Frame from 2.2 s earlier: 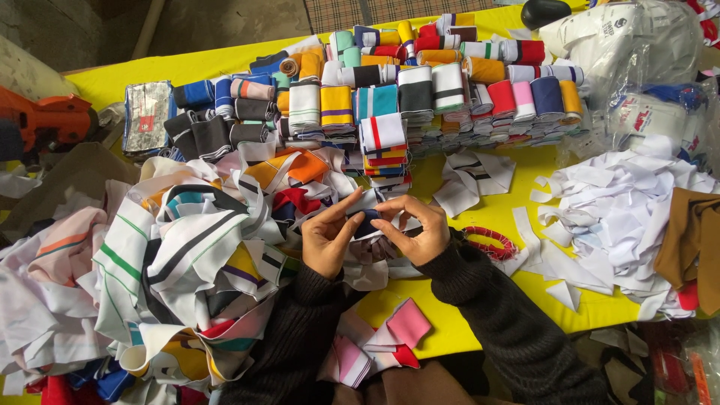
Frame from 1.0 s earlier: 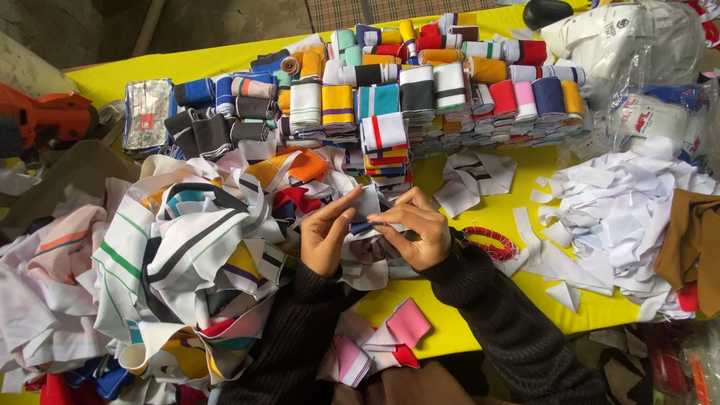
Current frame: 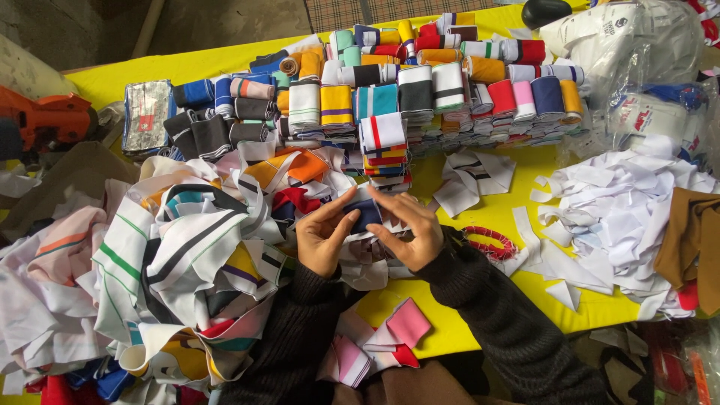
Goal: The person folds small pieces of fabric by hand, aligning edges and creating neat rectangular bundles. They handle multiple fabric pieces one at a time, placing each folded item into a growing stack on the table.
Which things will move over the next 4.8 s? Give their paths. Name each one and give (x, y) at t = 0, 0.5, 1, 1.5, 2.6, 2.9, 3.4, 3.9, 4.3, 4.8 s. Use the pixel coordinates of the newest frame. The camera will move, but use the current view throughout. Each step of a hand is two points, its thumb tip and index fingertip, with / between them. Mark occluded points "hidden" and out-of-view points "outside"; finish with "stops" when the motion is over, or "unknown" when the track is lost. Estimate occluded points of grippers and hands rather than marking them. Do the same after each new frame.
left hand: (361, 209)/(353, 181) (357, 211)/(347, 183) (361, 213)/(357, 181) (371, 223)/(367, 192) (357, 211)/(354, 187) (365, 216)/(359, 178) (357, 224)/(364, 192) (376, 224)/(372, 194) (371, 218)/(366, 187) (360, 213)/(354, 189)
right hand: (367, 224)/(367, 186) (372, 225)/(371, 192) (373, 230)/(364, 224) (382, 212)/(379, 203) (376, 223)/(365, 221) (370, 231)/(362, 224) (381, 213)/(376, 210) (378, 212)/(377, 205) (381, 211)/(384, 200) (366, 230)/(363, 201)

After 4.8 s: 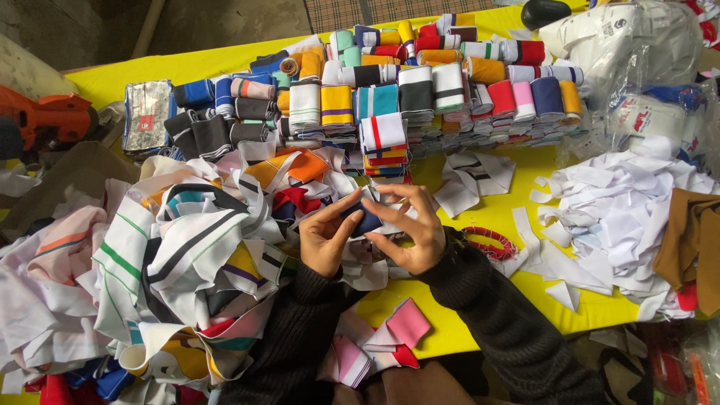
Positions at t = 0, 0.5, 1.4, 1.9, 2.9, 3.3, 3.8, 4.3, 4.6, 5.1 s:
navy and white fabric strip: (362, 217) (360, 219) (374, 215) (366, 213) (361, 223) (368, 220) (377, 215) (359, 210) (359, 212) (362, 219)
left hand: (362, 214)/(357, 190) (362, 214)/(355, 190) (378, 227)/(375, 194) (362, 213)/(360, 185) (359, 210)/(359, 183) (373, 218)/(367, 180) (375, 225)/(375, 192) (349, 212)/(344, 185) (350, 212)/(345, 188) (358, 211)/(360, 189)
right hand: (369, 230)/(366, 202) (375, 228)/(365, 226) (386, 211)/(381, 203) (375, 223)/(386, 186) (376, 227)/(362, 224) (380, 223)/(369, 216) (384, 211)/(386, 198) (356, 244)/(374, 181) (357, 240)/(369, 182) (376, 228)/(365, 226)

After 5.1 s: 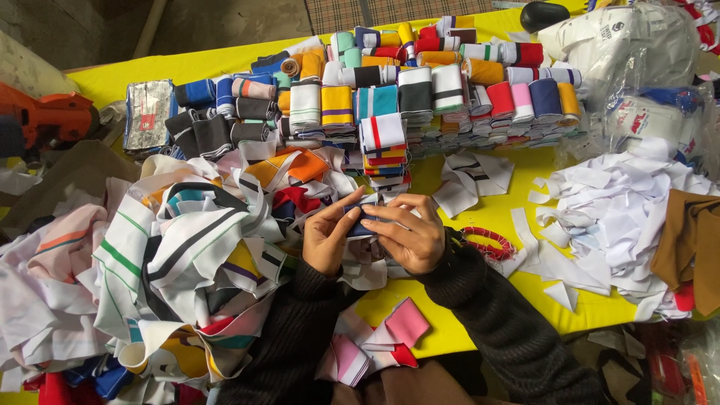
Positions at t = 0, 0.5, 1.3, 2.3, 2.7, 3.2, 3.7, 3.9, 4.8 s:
navy and white fabric strip: (361, 219) (371, 218) (364, 215) (373, 218) (359, 216) (359, 223) (374, 215) (372, 211) (380, 206)
left hand: (357, 211)/(359, 190) (357, 213)/(362, 191) (360, 212)/(355, 184) (368, 221)/(369, 193) (361, 216)/(356, 186) (361, 213)/(356, 183) (380, 231)/(372, 193) (367, 222)/(358, 179) (362, 214)/(339, 174)
right hand: (375, 227)/(364, 226) (387, 215)/(379, 208) (369, 229)/(373, 206) (379, 216)/(377, 202) (372, 218)/(365, 204) (370, 230)/(360, 225) (385, 213)/(379, 204) (379, 214)/(380, 204) (392, 212)/(394, 207)

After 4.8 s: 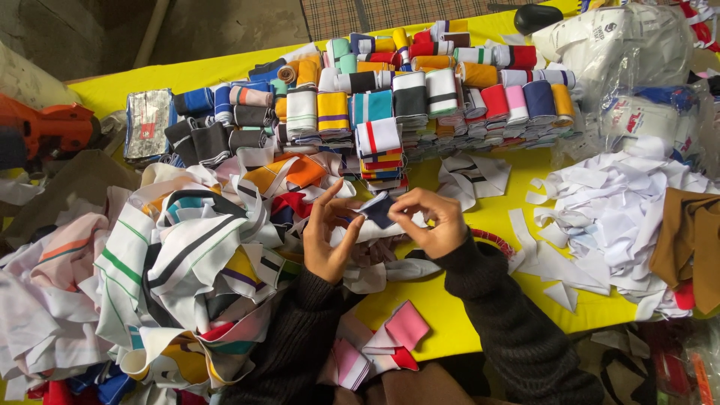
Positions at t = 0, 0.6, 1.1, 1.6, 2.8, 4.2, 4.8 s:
navy and white fabric strip: (379, 209) (487, 91) (480, 101) stops
white fabric strip: (380, 227) (380, 227) (380, 227) (366, 231) (384, 213) (381, 208) (373, 221)
left hand: (361, 217)/(338, 178) (353, 215)/(341, 183) (353, 216)/(344, 186) (345, 209)/(344, 186) (366, 227)/(363, 223) (354, 220)/(348, 201) (339, 221)/(335, 210)
right hand: (390, 214)/(393, 210) (491, 96)/(497, 84) (483, 110)/(485, 104) (369, 245)/(374, 225) (399, 206)/(398, 204) (407, 214)/(398, 184) (395, 227)/(395, 185)

